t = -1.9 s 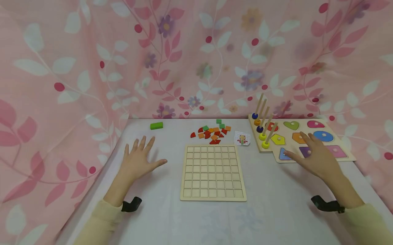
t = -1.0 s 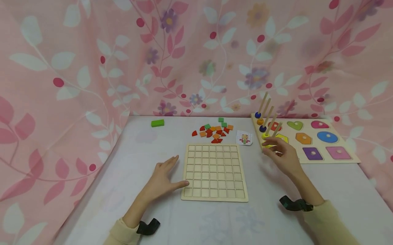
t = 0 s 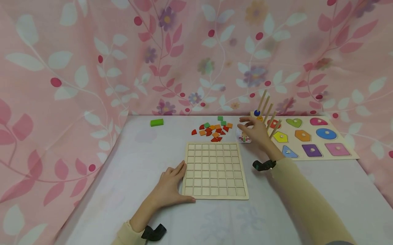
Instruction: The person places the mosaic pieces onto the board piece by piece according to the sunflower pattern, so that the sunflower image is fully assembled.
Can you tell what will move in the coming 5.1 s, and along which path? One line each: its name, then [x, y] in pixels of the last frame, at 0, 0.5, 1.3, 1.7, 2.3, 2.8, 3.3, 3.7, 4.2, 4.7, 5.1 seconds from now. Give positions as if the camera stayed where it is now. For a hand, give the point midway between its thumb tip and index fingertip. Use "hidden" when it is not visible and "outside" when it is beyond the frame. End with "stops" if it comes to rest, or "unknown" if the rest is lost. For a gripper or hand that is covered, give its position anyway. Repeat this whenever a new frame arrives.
orange square mosaic tile: [230, 125] [230, 125] [229, 126] [230, 125] [230, 125] [230, 122] [224, 130] [216, 140] [214, 147] [214, 152] [213, 153]
right hand: [238, 122] [233, 121] [231, 125] [229, 125] [230, 125] [229, 123] [225, 131] [216, 142] [213, 149] [214, 152] [212, 154]

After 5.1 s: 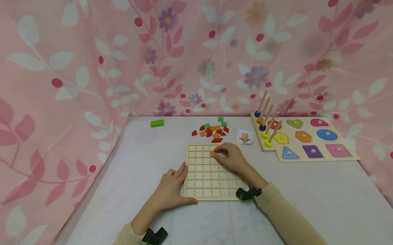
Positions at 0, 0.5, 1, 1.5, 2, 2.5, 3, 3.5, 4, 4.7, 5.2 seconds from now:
red triangle mosaic tile: [227, 130] [227, 130] [227, 130] [227, 130] [227, 130] [227, 130] [227, 130] [226, 129] [225, 130] [213, 134] [205, 144]
right hand: [212, 155] [212, 154] [212, 154] [213, 151] [219, 144] [227, 133] [228, 130] [227, 131] [226, 131] [213, 136] [206, 146]

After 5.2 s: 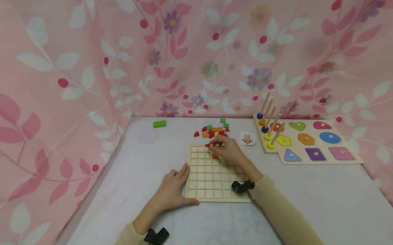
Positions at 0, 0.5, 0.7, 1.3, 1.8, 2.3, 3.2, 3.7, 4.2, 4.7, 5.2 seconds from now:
red triangle mosaic tile: [208, 146] [208, 152] [208, 155] stops
right hand: [208, 147] [208, 153] [208, 155] [207, 156] [208, 156] [208, 155] [209, 151] [215, 144] [228, 132] [227, 133] [225, 135]

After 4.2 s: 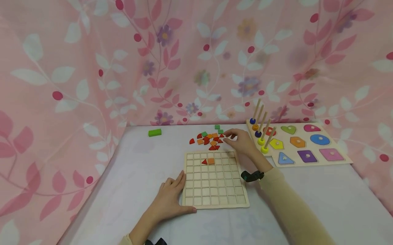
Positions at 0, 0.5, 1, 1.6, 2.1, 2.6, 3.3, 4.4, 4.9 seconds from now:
red triangle mosaic tile: [220, 141] [220, 141] [220, 141] [220, 141] [220, 140] [221, 140] [218, 154] [218, 160] [218, 160]
right hand: [223, 138] [221, 139] [220, 141] [219, 142] [219, 142] [220, 142] [216, 156] [216, 161] [216, 161]

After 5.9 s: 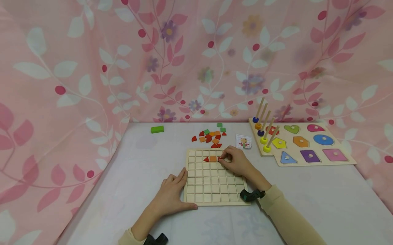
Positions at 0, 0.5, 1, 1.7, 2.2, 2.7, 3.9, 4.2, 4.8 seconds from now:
right hand: [219, 161] [219, 161] [219, 159] [221, 149] [216, 139] [213, 132] [210, 135] stops

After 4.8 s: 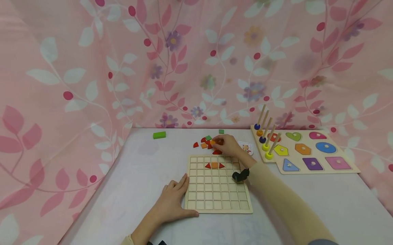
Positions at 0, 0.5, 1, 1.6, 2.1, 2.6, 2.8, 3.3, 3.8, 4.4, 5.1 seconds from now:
orange round mosaic tile: [212, 142] [215, 149] [217, 158] [217, 164] [217, 169] [217, 171] stops
right hand: [211, 143] [213, 150] [215, 160] [216, 166] [214, 170] [214, 172] [214, 172] [214, 173] [214, 173] [215, 171] [219, 160]

